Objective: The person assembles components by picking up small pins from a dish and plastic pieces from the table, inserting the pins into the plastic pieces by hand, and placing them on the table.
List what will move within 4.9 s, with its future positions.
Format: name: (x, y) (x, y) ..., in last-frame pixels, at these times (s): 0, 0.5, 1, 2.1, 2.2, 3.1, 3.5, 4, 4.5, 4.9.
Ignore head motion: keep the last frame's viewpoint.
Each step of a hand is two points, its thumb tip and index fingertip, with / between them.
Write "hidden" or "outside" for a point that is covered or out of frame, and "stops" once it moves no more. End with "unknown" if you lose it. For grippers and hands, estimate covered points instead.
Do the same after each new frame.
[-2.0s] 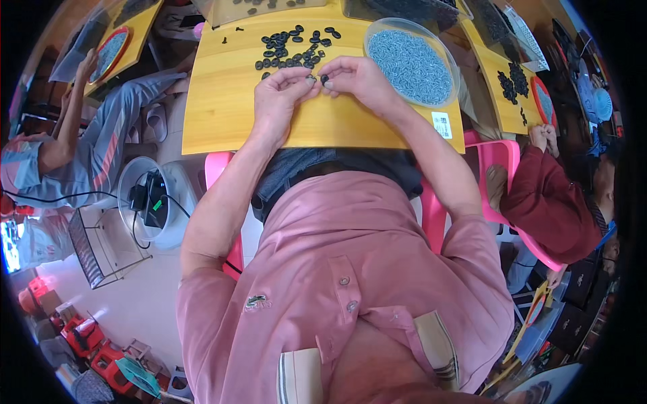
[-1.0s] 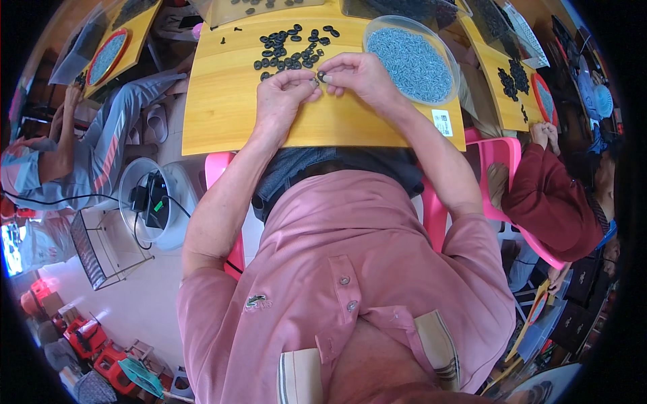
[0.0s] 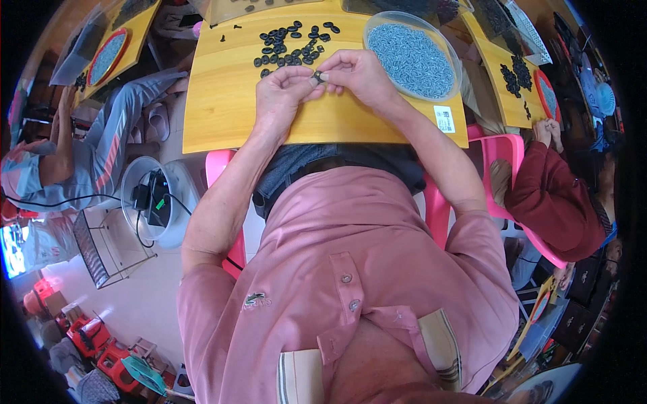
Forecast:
black oval plastic shell: (318, 76) (324, 80) (324, 91) hidden hidden hidden hidden hidden hidden hidden
left hand: (313, 80)/(311, 73) (327, 89)/(322, 72) (332, 97)/(321, 84) (310, 76)/(293, 88) (308, 75)/(295, 84) (312, 74)/(311, 63) (313, 75)/(312, 69) (312, 78)/(312, 68) (310, 77)/(309, 70) (306, 77)/(307, 71)
right hand: (325, 74)/(320, 71) (329, 76)/(328, 67) (327, 88)/(330, 82) (345, 30)/(342, 28) (349, 37)/(346, 34) (326, 69)/(324, 68) (324, 63)/(320, 67) (321, 75)/(317, 70) (322, 74)/(316, 71) (349, 56)/(342, 54)

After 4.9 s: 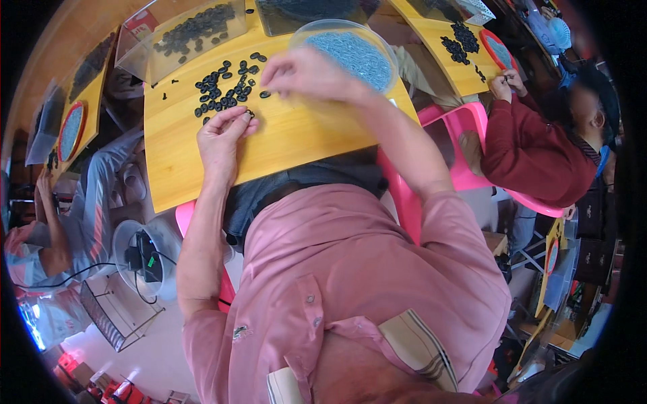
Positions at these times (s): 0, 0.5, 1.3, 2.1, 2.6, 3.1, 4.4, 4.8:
black oval plastic shell: (265, 94) (265, 94) (265, 94) (265, 94) (265, 94) (265, 94) (259, 110) (259, 109)
tiny silver metal pin: hidden hidden (346, 64) (258, 110) (255, 110) hidden hidden hidden
right hand: (276, 84)/(270, 83) (368, 85)/(365, 74) (349, 67)/(347, 68) (266, 105)/(265, 100) (260, 105)/(263, 104) (266, 83)/(268, 84) (268, 109)/(265, 100) (268, 108)/(263, 99)

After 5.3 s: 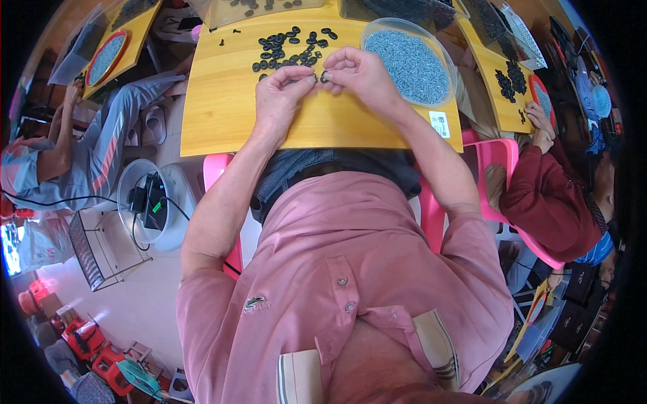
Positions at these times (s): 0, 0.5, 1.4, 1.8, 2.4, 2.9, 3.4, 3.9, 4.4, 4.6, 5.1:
black oval plastic shell: (325, 77) (321, 74) (324, 74) (324, 74) (324, 74) (319, 76) (319, 77) (319, 78) (326, 87) (326, 90) (328, 95)
left hand: (310, 79)/(311, 72) (307, 77)/(308, 70) (309, 78)/(308, 70) (308, 78)/(309, 70) (309, 78)/(311, 72) (309, 80)/(311, 72) (310, 80)/(311, 72) (313, 82)/(314, 72) (326, 96)/(324, 79) (329, 99)/(325, 82) (333, 104)/(318, 94)
right hand: (330, 75)/(325, 67) (328, 76)/(319, 68) (331, 78)/(319, 68) (330, 79)/(319, 69) (330, 77)/(321, 70) (326, 75)/(319, 70) (326, 76)/(319, 71) (326, 78)/(318, 71) (329, 84)/(322, 71) (329, 86)/(321, 73) (328, 90)/(320, 79)

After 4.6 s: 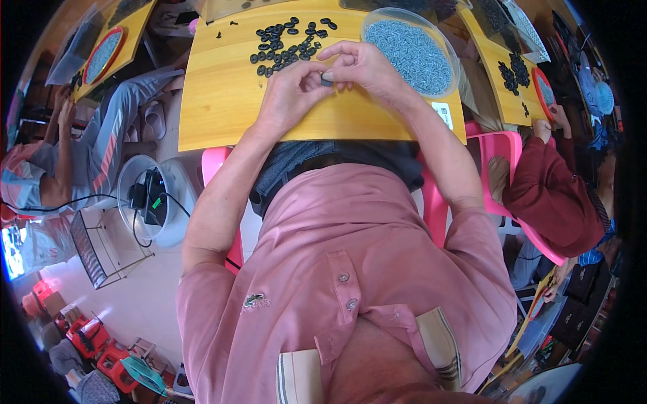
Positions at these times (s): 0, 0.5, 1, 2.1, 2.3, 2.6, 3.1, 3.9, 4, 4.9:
left hand: (329, 89)/(324, 72) (334, 94)/(318, 84) (334, 94)/(320, 80) (331, 96)/(325, 91) (331, 92)/(324, 89) (330, 91)/(323, 88) (307, 65)/(311, 61) (307, 70)/(309, 60) stops
right hand: (328, 76)/(320, 63) (328, 80)/(320, 69) (328, 84)/(322, 74) (329, 40)/(325, 35) (329, 42)/(326, 37) (322, 43)/(319, 38) (321, 67)/(321, 64) (382, 43)/(381, 40) (398, 50)/(396, 46) (392, 59)/(390, 57)

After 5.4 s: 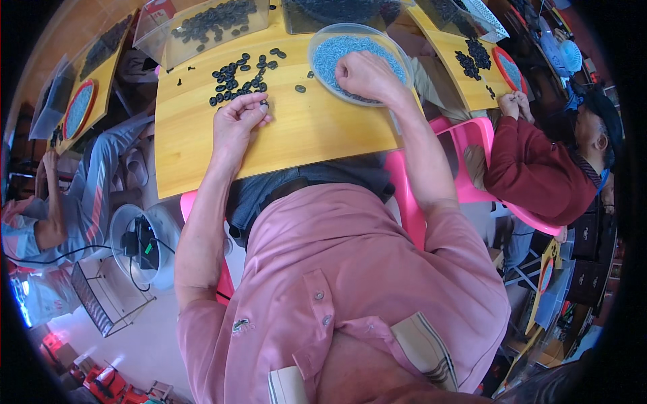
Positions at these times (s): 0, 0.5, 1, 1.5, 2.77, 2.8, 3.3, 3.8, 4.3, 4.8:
black oval plastic shell: (300, 88) (300, 88) (300, 88) (300, 88) (300, 88) (300, 88) (300, 88) (290, 106) (288, 110) (284, 102)
small black plastic insert: (264, 104) (265, 104) (271, 107) (275, 109) (278, 110) (278, 110) (261, 100) (261, 101) (267, 102) (272, 104)
tiny silver metal pin: hidden hidden (286, 98) (280, 106) (280, 111) (279, 111) hidden hidden hidden hidden
right hand: (346, 76)/(346, 76) (344, 61)/(344, 57) (293, 97)/(285, 88) (286, 103)/(278, 93) (285, 104)/(280, 99) (285, 104)/(280, 99) (312, 80)/(308, 77) (295, 102)/(293, 96) (293, 108)/(295, 101) (291, 103)/(286, 96)

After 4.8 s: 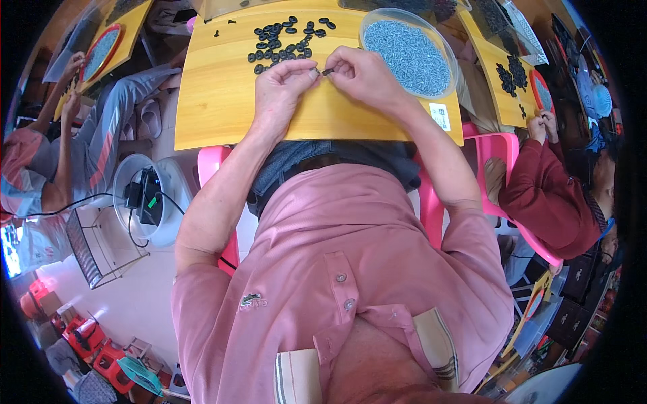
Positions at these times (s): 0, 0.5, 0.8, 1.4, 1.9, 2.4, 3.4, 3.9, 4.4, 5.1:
black oval plastic shell: (328, 72) (327, 67) (328, 66) (322, 70) (322, 70) (324, 74) (323, 87) hidden hidden hidden
left hand: (312, 73)/(314, 65) (312, 72)/(313, 64) (313, 72)/(313, 64) (315, 74)/(316, 67) (313, 74)/(314, 67) (321, 80)/(319, 66) (334, 97)/(322, 84) (332, 94)/(322, 75) (328, 94)/(322, 91) (326, 89)/(321, 85)
right hand: (335, 74)/(331, 66) (334, 69)/(324, 64) (334, 69)/(326, 63) (331, 72)/(324, 67) (328, 71)/(323, 68) (331, 72)/(326, 65) (329, 84)/(324, 70) (338, 60)/(334, 57) (354, 32)/(350, 23) (344, 74)/(341, 63)

